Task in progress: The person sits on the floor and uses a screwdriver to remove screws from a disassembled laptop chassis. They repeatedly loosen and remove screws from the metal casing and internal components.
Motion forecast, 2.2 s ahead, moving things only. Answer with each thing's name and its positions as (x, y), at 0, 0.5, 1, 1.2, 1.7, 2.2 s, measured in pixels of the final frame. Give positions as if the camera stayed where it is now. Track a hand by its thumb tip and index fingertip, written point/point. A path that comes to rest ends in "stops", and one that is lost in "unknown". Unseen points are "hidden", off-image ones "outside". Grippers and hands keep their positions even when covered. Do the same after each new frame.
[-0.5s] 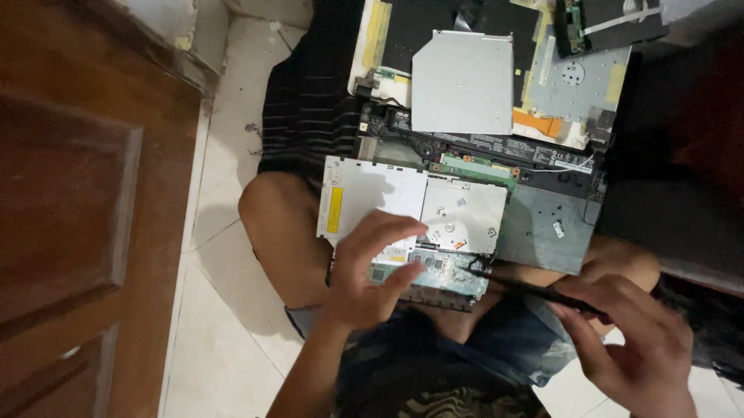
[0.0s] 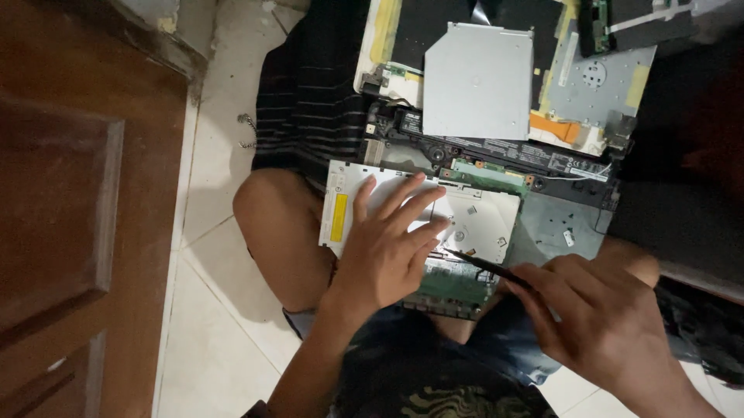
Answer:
black screwdriver: (507, 274) (497, 274) (472, 272) (468, 274) (471, 273) (483, 270)
right hand: (508, 289)/(517, 270) (499, 290)/(506, 271) (488, 301)/(477, 270) (459, 288)/(498, 304) (501, 294)/(483, 279) (477, 285)/(522, 304)

